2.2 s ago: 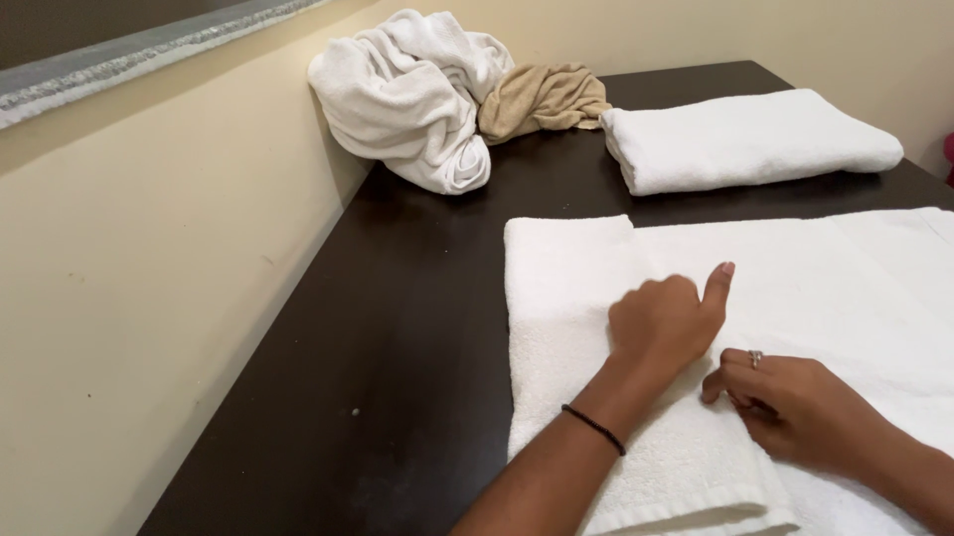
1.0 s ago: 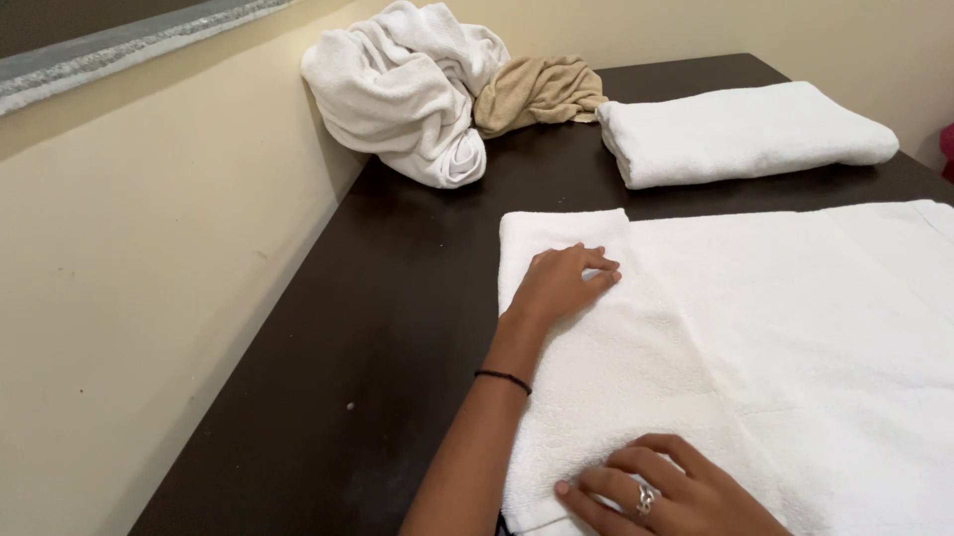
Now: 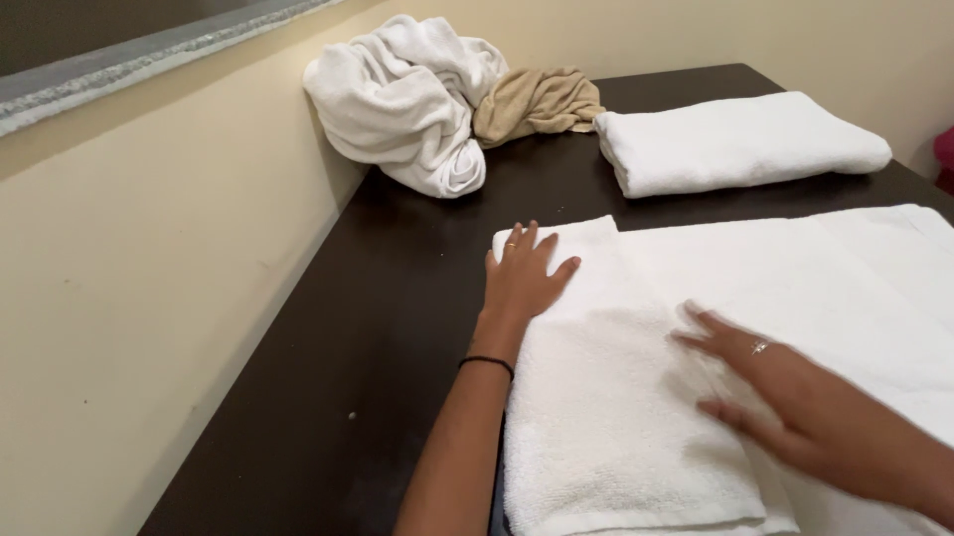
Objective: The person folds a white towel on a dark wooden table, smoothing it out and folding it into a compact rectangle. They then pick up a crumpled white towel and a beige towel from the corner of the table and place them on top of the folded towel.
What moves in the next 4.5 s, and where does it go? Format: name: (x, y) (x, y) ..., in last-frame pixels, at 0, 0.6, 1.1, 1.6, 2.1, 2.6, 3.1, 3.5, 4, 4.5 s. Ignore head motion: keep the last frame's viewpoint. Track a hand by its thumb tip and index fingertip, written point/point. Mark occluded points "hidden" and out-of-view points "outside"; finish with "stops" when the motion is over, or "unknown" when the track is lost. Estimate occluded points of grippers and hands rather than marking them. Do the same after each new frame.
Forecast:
white towel with yellow tag: (738, 360) (676, 363) (645, 369) (650, 365) (649, 364) (646, 361) (647, 365) (650, 362) (644, 366) (643, 366)
left hand: (576, 264)/(551, 238) (510, 304)/(475, 269) (557, 272)/(525, 241) (547, 273)/(537, 251) (638, 322)/(617, 285) (635, 324)/(636, 298) (647, 325)/(648, 288) (603, 308)/(633, 269) (591, 289)/(635, 263) (599, 293)/(631, 266)
right hand: (683, 418)/(657, 355) (540, 399)/(574, 337) (511, 398)/(539, 352) (712, 369)/(714, 315) (747, 358)/(781, 309) (628, 326)/(630, 288) (653, 272)/(634, 261) (734, 269)/(749, 238) (760, 253)/(753, 203) (693, 279)/(687, 244)

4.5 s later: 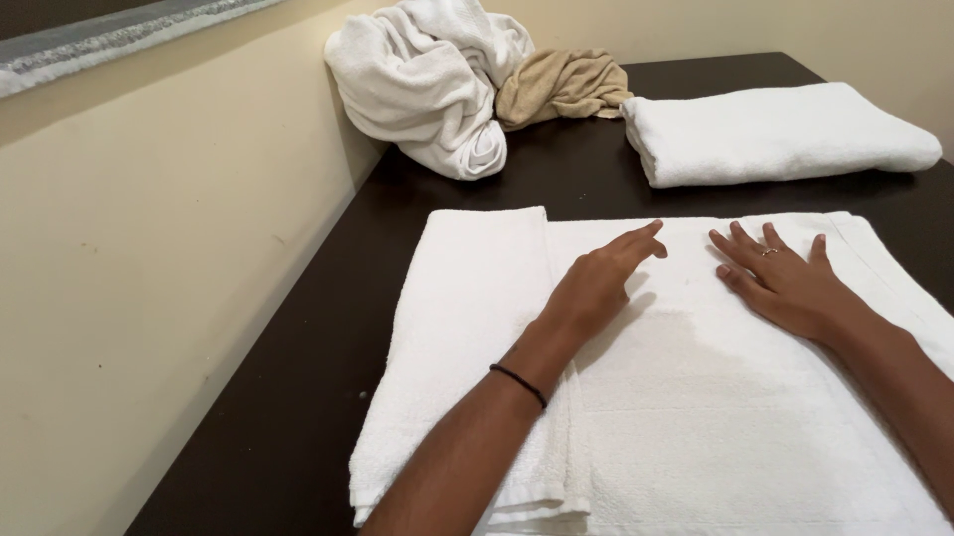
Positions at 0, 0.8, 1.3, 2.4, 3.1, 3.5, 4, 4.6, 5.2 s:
left hand: (622, 283)/(658, 257) (665, 303)/(655, 271) (653, 306)/(658, 269) (444, 329)/(401, 295) (539, 327)/(521, 315) (570, 258)/(549, 268) (598, 267)/(569, 261) (637, 280)/(576, 238) (645, 522)/(621, 452)
right hand: (721, 273)/(716, 238) (722, 268)/(730, 241) (751, 406)/(716, 356) (801, 402)/(777, 366) (794, 404)/(769, 361) (775, 419)/(761, 351) (782, 414)/(763, 352) stops

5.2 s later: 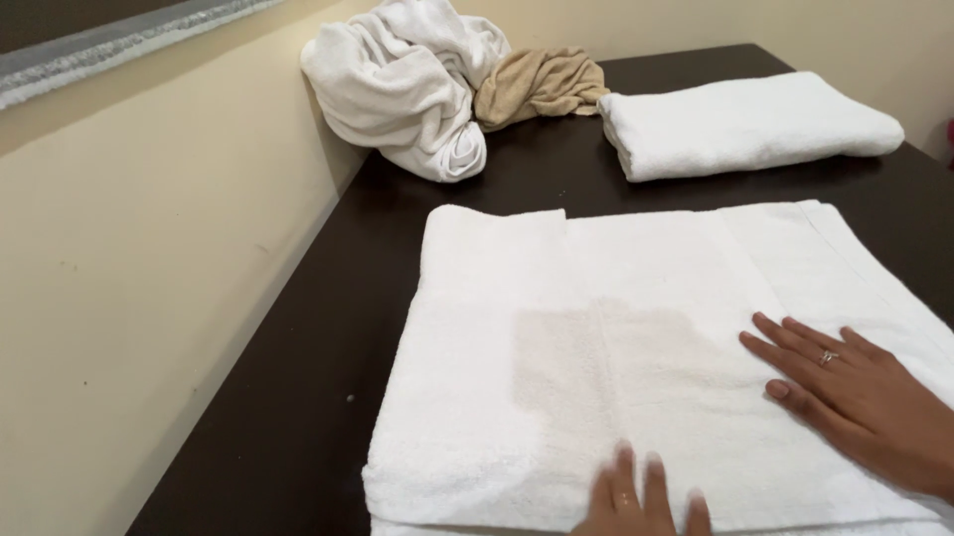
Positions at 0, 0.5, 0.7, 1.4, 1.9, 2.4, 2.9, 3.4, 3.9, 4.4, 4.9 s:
white towel with yellow tag: (656, 354) (649, 353) (647, 357) (500, 367) (620, 361) (620, 364) (662, 397) (676, 414) (682, 378) (676, 389) (675, 388)
left hand: (638, 511)/(611, 443) (449, 370)/(404, 365) (436, 348)/(416, 347) (338, 263)/(343, 227) (722, 356)/(683, 280) (599, 264)/(563, 225) (526, 297)/(470, 313) (478, 381)/(451, 403) (468, 282)/(465, 295) (492, 308)/(463, 286) (551, 366)/(540, 311)
right hand: (763, 395)/(742, 335) (756, 395)/(738, 337) (757, 394)/(740, 338) (785, 363)/(761, 336) (765, 393)/(745, 362) (821, 508)/(819, 481) (850, 364)/(856, 366) (844, 348)/(860, 359) (836, 362)/(854, 342) (837, 325)/(862, 314) (865, 311)/(874, 272)

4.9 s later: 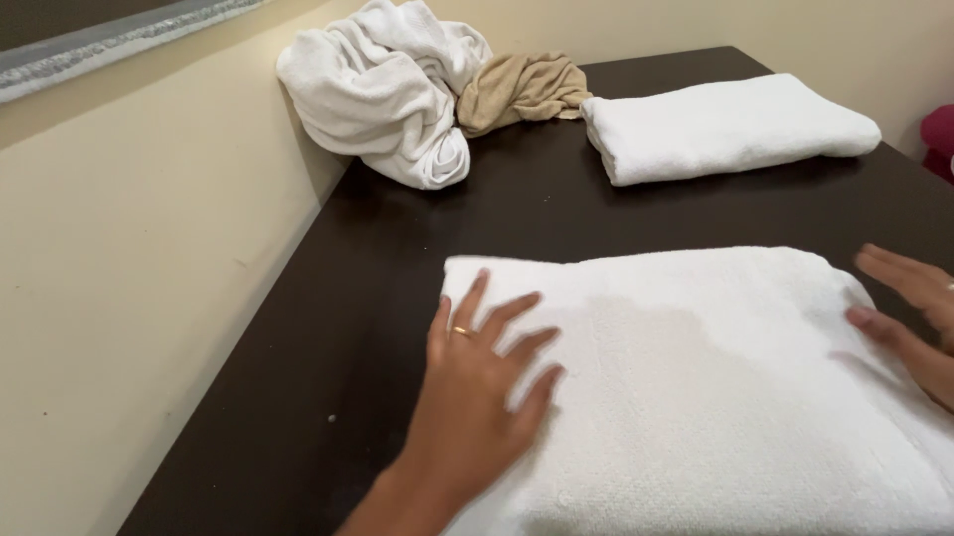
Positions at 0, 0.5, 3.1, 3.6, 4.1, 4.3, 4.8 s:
white towel with yellow tag: (671, 390) (664, 382) (660, 348) (670, 383) (659, 287) (631, 304) (621, 300)
left hand: (548, 372)/(536, 318) (616, 460)/(601, 377) (458, 395)/(470, 314) (474, 386)/(468, 332) (443, 273)/(447, 285) (474, 317)/(443, 305) (582, 427)/(572, 371)
right hand: (853, 308)/(860, 270) (642, 462)/(634, 368) unknown

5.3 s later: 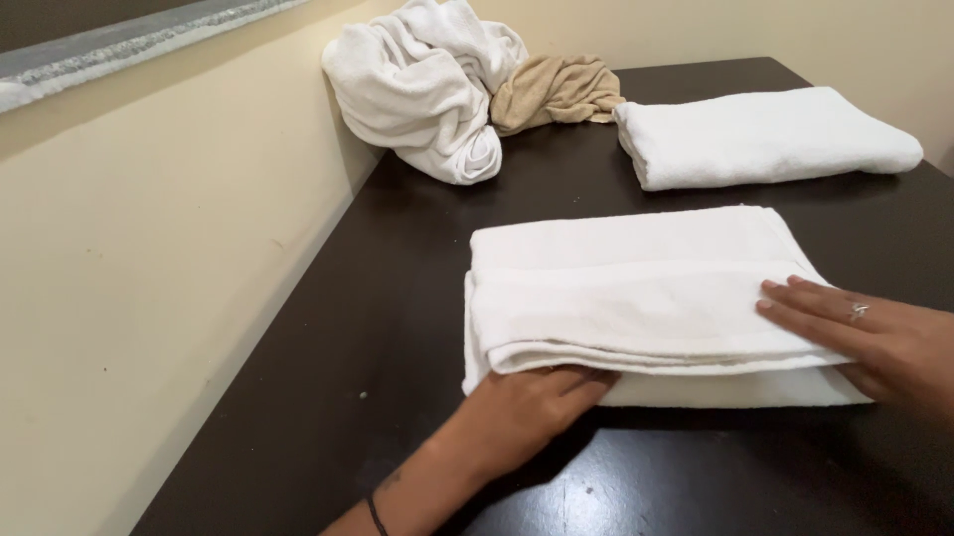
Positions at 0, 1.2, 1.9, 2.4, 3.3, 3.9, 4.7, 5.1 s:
white towel with yellow tag: (650, 302) (653, 303) (649, 322) (638, 286) stops
left hand: (569, 401)/(608, 370) (600, 412)/(565, 382) (632, 470)/(641, 389) (574, 390)/(595, 355) (600, 408)/(632, 394) (597, 397)/(595, 395) (587, 409)/(575, 386) (576, 397)/(569, 382)
right hand: (817, 359)/(750, 304) (748, 389)/(713, 322) (667, 500)/(651, 419) (746, 414)/(711, 362) (760, 401)/(761, 365) (765, 397)/(722, 342) (735, 430)/(716, 350) (764, 404)/(779, 291)

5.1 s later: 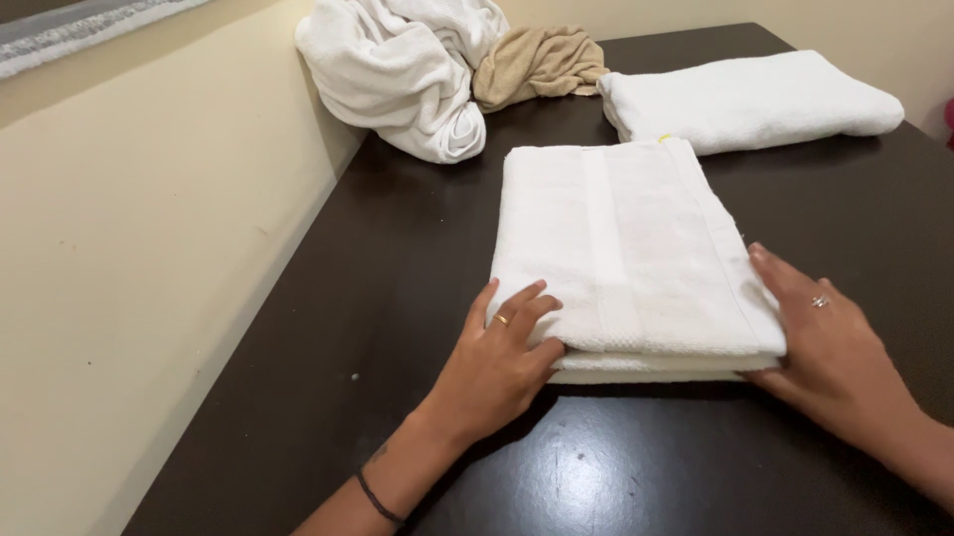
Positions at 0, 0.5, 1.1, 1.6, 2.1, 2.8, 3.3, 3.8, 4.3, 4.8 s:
white towel with yellow tag: (622, 256) (622, 256) (621, 258) (620, 259) (617, 259) (616, 260) (624, 269) (617, 305) (681, 292) (681, 289)
left hand: (559, 368)/(552, 354) (561, 374)/(557, 355) (545, 355)/(550, 352) (551, 365)/(557, 359) (520, 347)/(559, 318) (568, 372)/(578, 329) (568, 402)/(579, 343) (616, 445)/(645, 407) (476, 335)/(521, 315) (574, 380)/(583, 336)
right hand: (741, 367)/(753, 256) (738, 364)/(767, 271) (734, 372)/(766, 277) (731, 359)/(710, 327) (728, 384)/(714, 333) (728, 380)/(698, 328) (740, 389)/(742, 349) (745, 360)/(696, 317) (726, 375)/(716, 347) (708, 390)/(693, 349)

